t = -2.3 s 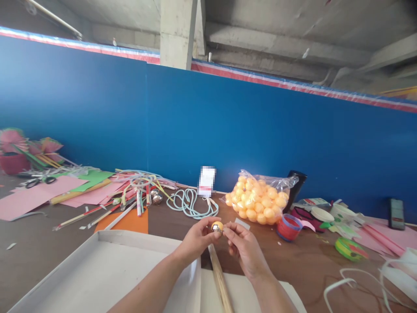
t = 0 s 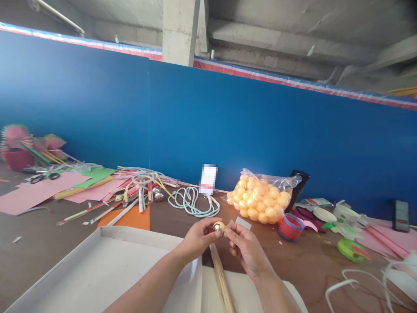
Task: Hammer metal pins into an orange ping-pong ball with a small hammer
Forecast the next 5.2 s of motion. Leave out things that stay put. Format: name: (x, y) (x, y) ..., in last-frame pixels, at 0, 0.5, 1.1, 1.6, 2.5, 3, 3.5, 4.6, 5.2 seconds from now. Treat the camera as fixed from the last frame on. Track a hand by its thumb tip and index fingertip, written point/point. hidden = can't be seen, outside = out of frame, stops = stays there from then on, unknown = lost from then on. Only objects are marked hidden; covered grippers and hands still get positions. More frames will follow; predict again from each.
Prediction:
orange ping-pong ball studded with metal pins: (218, 228) (218, 228) (218, 231) (198, 206) stops
small hammer with wooden handle: (220, 270) (220, 270) (220, 270) (220, 270) (228, 240) (223, 242) (225, 237) (223, 236) (227, 235)
left hand: (221, 233)/(222, 221) (221, 233)/(222, 223) (220, 236)/(222, 224) (202, 208)/(200, 201) (200, 208)/(197, 203) stops
right hand: (227, 228)/(226, 232) (226, 228)/(224, 232) (226, 230)/(226, 234) (219, 240)/(224, 239) (223, 233)/(219, 225) (219, 236)/(216, 223) (221, 233)/(218, 221) (220, 232)/(216, 223) (223, 230)/(218, 225)

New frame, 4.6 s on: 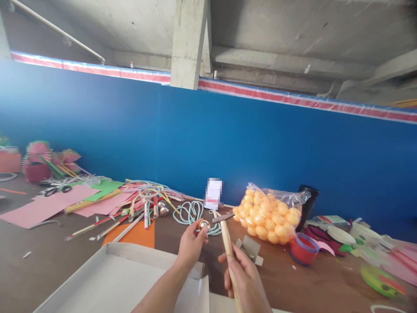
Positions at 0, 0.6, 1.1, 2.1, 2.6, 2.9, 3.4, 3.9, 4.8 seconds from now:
right hand: (228, 253)/(223, 243) (231, 251)/(225, 245) (223, 260)/(220, 244) stops

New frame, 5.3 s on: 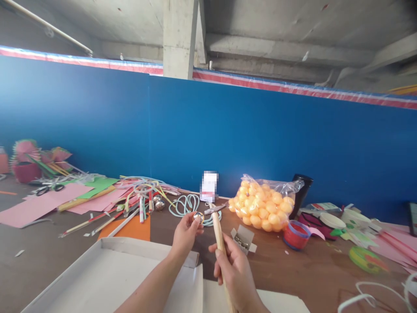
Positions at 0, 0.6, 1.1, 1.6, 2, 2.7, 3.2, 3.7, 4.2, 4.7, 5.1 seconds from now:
right hand: (216, 248)/(215, 234) (218, 246)/(216, 233) (217, 246)/(216, 233) (217, 246)/(215, 232) (217, 245)/(216, 231) (224, 244)/(219, 229) (222, 244)/(217, 230) (221, 244)/(216, 230) (219, 245)/(216, 232) stops

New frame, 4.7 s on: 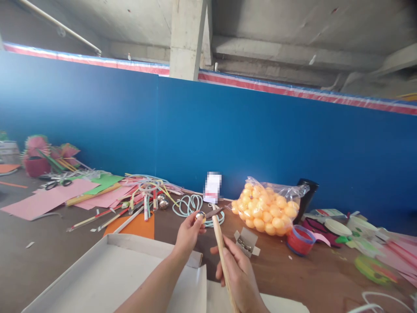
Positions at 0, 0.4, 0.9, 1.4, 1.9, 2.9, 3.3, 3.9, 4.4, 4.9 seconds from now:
orange ping-pong ball studded with metal pins: (200, 217) (198, 217) (201, 217) (202, 218) (205, 220) (205, 220) (216, 227) (222, 234) stops
small hammer with wooden handle: (222, 254) (222, 257) (216, 273) (212, 279) stops
left hand: (203, 215)/(202, 211) (201, 214)/(199, 211) (202, 215)/(201, 212) (205, 217)/(203, 212) (207, 219)/(205, 214) (209, 219)/(207, 215) (216, 225)/(216, 218) (221, 233)/(223, 226) stops
right hand: (224, 246)/(220, 233) (222, 247)/(216, 238) (216, 249)/(209, 254) (230, 242)/(225, 241) (247, 242)/(245, 243) (251, 239)/(250, 244) (240, 232)/(239, 235) (236, 240)/(235, 234) stops

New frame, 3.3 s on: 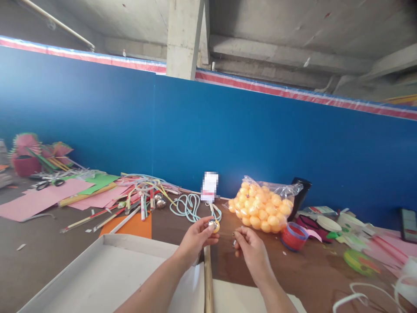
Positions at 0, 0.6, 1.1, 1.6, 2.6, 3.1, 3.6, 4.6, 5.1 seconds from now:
orange ping-pong ball studded with metal pins: (214, 226) (219, 233) (219, 233) (219, 234) (219, 234) (220, 234) (221, 236) stops
small metal pin: (235, 243) (234, 239) (230, 241) (230, 239) (228, 239) (233, 237) (229, 240) stops
left hand: (214, 225)/(213, 217) (219, 232)/(221, 225) (218, 232)/(221, 227) (219, 232)/(221, 227) (220, 233)/(222, 228) (220, 234)/(222, 228) (221, 235)/(223, 227) (225, 246)/(225, 230) (225, 246)/(225, 231)
right hand: (237, 231)/(236, 234) (233, 239)/(232, 233) (233, 239)/(231, 233) (234, 236)/(231, 233) (233, 235)/(232, 235) (238, 233)/(238, 234) (232, 235)/(230, 237) (231, 237)/(230, 241) (230, 237)/(230, 241)

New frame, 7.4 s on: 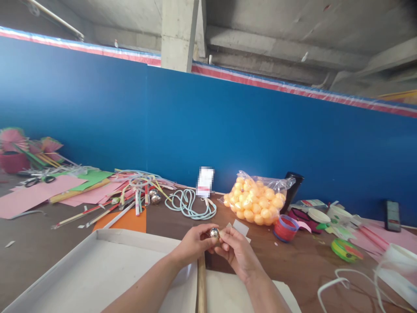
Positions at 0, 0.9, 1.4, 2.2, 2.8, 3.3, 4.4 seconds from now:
orange ping-pong ball studded with metal pins: (214, 234) (214, 230) (214, 228) (215, 229) (200, 216) (199, 216) (192, 212)
small hammer with wooden handle: (201, 274) (201, 274) (201, 274) (201, 274) (201, 274) (202, 259) (205, 236)
left hand: (219, 239)/(221, 228) (217, 236)/(219, 223) (217, 235)/(219, 220) (217, 240)/(218, 222) (204, 218)/(201, 209) (202, 218)/(199, 208) (195, 214)/(191, 206)
right hand: (222, 230)/(222, 237) (224, 227)/(224, 234) (220, 226)/(216, 231) (218, 229)/(216, 243) (207, 245)/(206, 244) (207, 264)/(203, 242) (210, 242)/(208, 228)

